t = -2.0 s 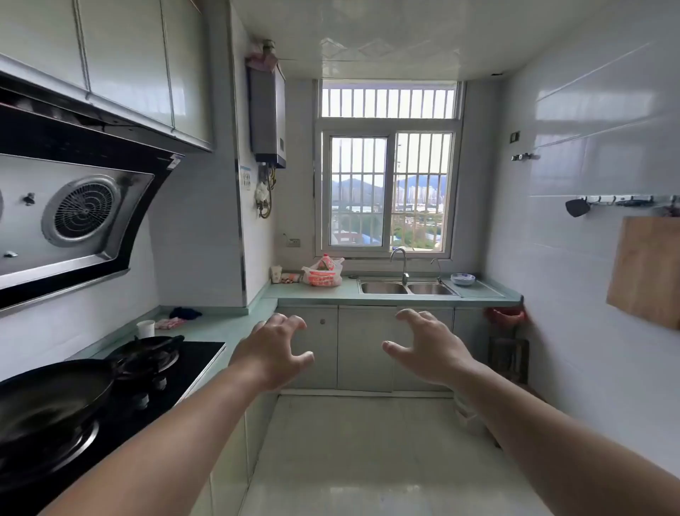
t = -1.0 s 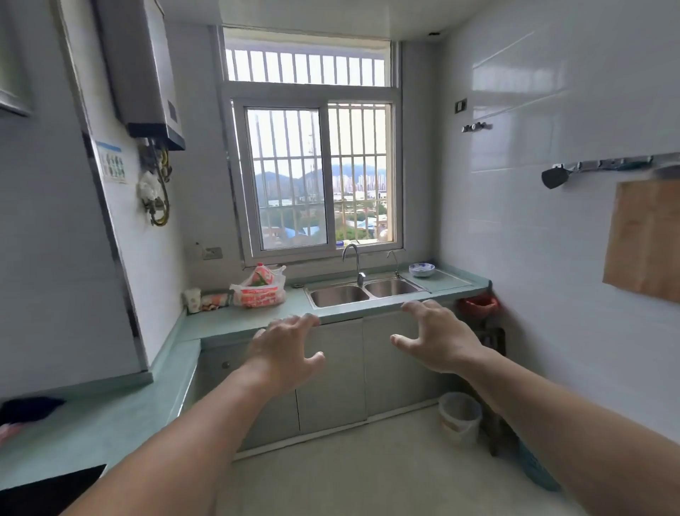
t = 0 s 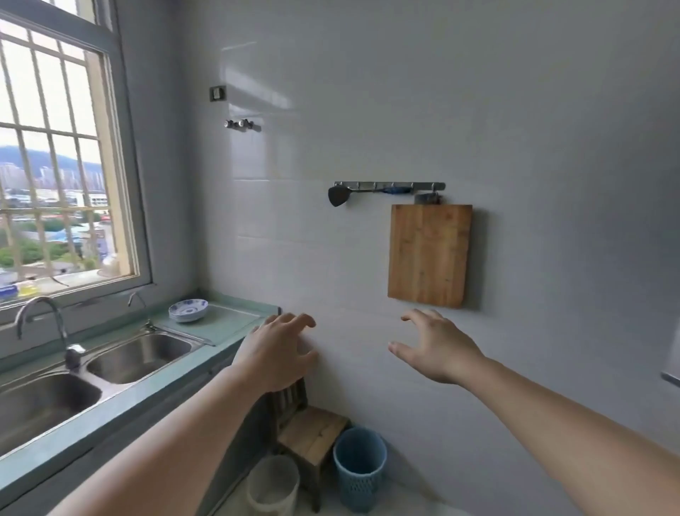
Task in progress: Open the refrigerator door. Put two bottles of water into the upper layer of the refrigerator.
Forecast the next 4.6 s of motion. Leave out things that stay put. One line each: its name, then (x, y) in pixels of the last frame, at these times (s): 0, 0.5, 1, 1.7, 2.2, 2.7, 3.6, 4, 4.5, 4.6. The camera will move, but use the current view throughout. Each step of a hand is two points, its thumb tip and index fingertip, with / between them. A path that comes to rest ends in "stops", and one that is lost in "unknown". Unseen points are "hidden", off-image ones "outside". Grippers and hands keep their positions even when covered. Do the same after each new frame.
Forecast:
left hand: (319, 347)/(317, 320) (418, 312)/(417, 295) (499, 288)/(501, 275) (637, 295)/(655, 283) outside (661, 313)/(667, 307) outside outside outside outside
right hand: (388, 341)/(401, 314) (473, 315)/(487, 302) (546, 295)/(563, 287) (645, 265)/(669, 257) outside (668, 278)/(679, 280) outside outside unknown

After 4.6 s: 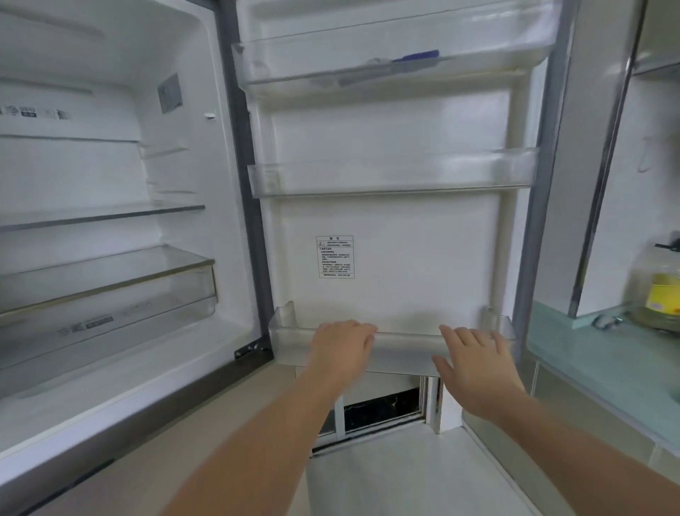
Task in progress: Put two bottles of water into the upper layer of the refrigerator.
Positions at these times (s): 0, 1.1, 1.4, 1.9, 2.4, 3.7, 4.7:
upper refrigerator door: (393, 186) (369, 185) (356, 201) (356, 201) hidden hidden hidden
left hand: (368, 331)/(374, 329) (396, 303)/(401, 295) (491, 358)/(499, 338) outside unknown
right hand: (437, 349)/(440, 320) (461, 327)/(473, 294) (544, 388)/(556, 342) unknown

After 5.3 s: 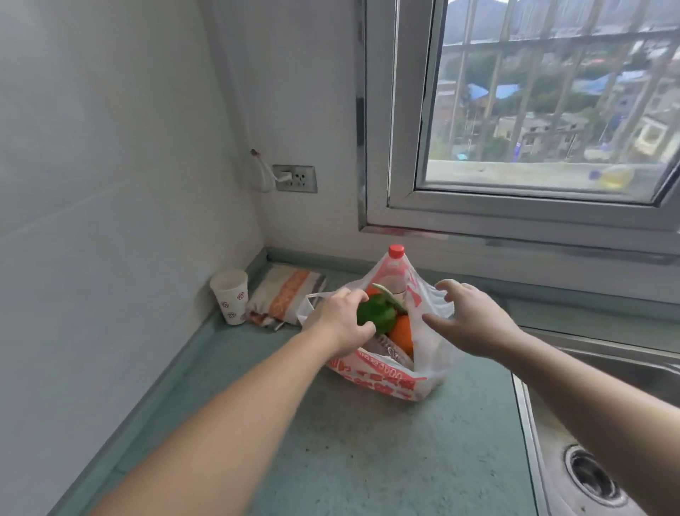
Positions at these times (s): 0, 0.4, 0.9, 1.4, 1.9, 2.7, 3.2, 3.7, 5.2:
water bottle with red and white label: (394, 276) (394, 276) (398, 269) (395, 278) (385, 292) (361, 285) (366, 252) (434, 273) hidden
clear ribbed water bottle with red cap: (391, 352) (391, 352) (391, 352) (383, 356) (387, 324) (389, 311) (447, 238) (570, 301) hidden
left hand: (374, 317)/(368, 291) (387, 284)/(384, 265) (401, 260)/(399, 242) (404, 266)/(398, 250) (394, 276)/(392, 256) (373, 248)/(367, 233) (392, 185)/(377, 180) (481, 181)/(455, 186) unknown
right hand: (421, 304)/(435, 280) (397, 308)/(396, 301) (389, 339)/(392, 337) (396, 360)/(391, 333) (386, 319)/(389, 303) (380, 273)/(393, 271) (433, 173)/(452, 173) (574, 195)/(639, 216) unknown

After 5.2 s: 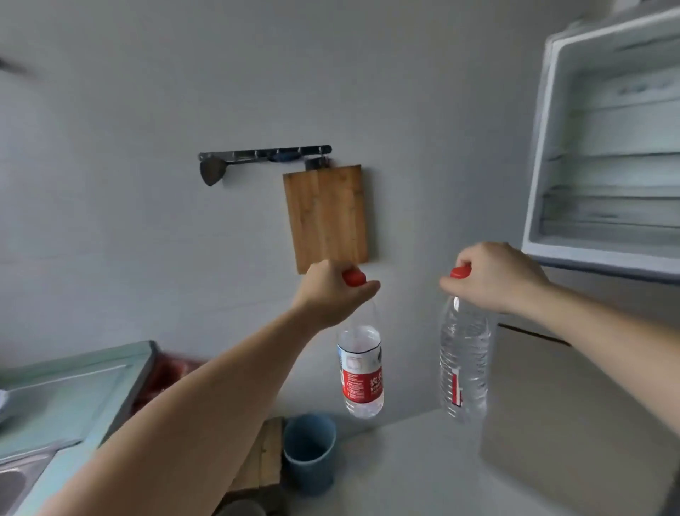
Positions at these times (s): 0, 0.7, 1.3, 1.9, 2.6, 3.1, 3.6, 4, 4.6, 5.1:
water bottle with red and white label: (360, 351) (464, 272) (540, 234) (561, 192) (605, 117) (601, 121) (599, 124) (601, 125) (598, 124) (609, 123)
clear ribbed water bottle with red cap: (465, 349) (544, 284) (590, 229) (598, 192) (648, 102) (645, 115) (640, 120) (638, 120) (651, 118) (649, 119)
left hand: (378, 283)/(356, 292) (491, 227)/(481, 231) (565, 204)/(546, 206) (584, 160)/(571, 165) (624, 72)/(607, 84) (626, 77)/(611, 87) (613, 78)/(606, 93) (622, 112)/(600, 98) (610, 130)/(593, 125) (620, 129)/(604, 128)
right hand: (442, 278)/(461, 280) (555, 231)/(579, 239) (592, 198)/(609, 203) (612, 161)/(626, 165) (662, 56)/(672, 63) (647, 74)/(659, 80) (624, 114)/(652, 96) (624, 135)/(634, 123) (636, 137)/(652, 127) (636, 137)/(653, 128)

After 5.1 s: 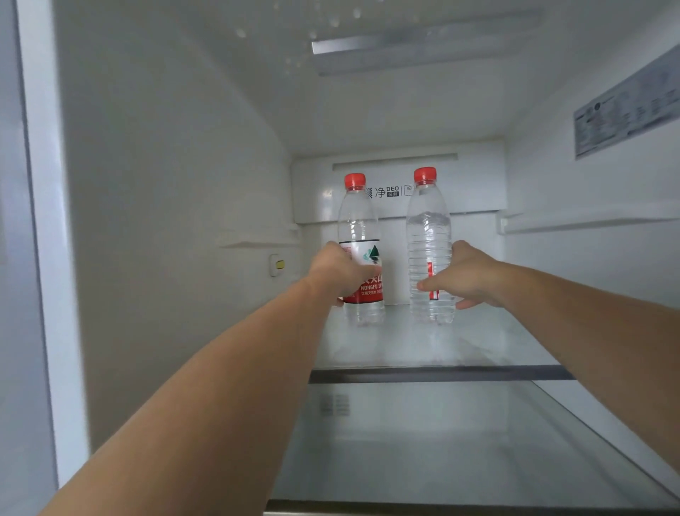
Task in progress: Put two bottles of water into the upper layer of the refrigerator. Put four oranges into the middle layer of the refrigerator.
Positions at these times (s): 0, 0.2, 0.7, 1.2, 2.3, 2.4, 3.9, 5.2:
water bottle with red and white label: (360, 252) (402, 250) (442, 248) (437, 249) (437, 249) (437, 249) hidden hidden
clear ribbed water bottle with red cap: (429, 249) (466, 246) (499, 246) (499, 250) (499, 250) (499, 250) hidden hidden
left hand: (382, 266)/(353, 261) (423, 266)/(398, 261) (460, 268)/(444, 262) (468, 281)/(436, 249) unknown
right hand: (415, 286)/(435, 264) (454, 280)/(484, 256) (481, 279)/(517, 257) (490, 269)/(520, 232) unknown

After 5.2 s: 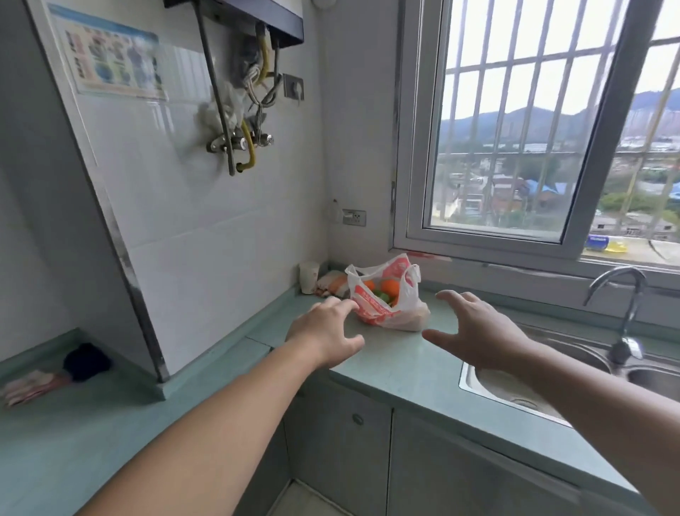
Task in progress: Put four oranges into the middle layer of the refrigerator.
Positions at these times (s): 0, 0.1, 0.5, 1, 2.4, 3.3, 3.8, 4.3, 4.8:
orange: hidden hidden hidden hidden (374, 309) (378, 291) (377, 260) (385, 237) (408, 234)
orange: hidden hidden (395, 299) (395, 299) (395, 294) (397, 293) (410, 259) (417, 239) (444, 242)
left hand: (363, 332)/(359, 300) (366, 317)/(360, 290) (373, 286)/(369, 270) (372, 272)/(373, 262) (377, 310)/(377, 301) (384, 298)/(383, 285) (387, 264)/(382, 253) (394, 227)/(391, 228) (417, 222)/(418, 225)
right hand: (420, 329)/(434, 289) (415, 311)/(428, 278) (409, 284)/(416, 262) (392, 267)/(399, 253) (391, 297)/(389, 292) (390, 298)/(396, 286) (400, 246)/(408, 249) (408, 228)/(416, 228) (429, 232)/(443, 230)

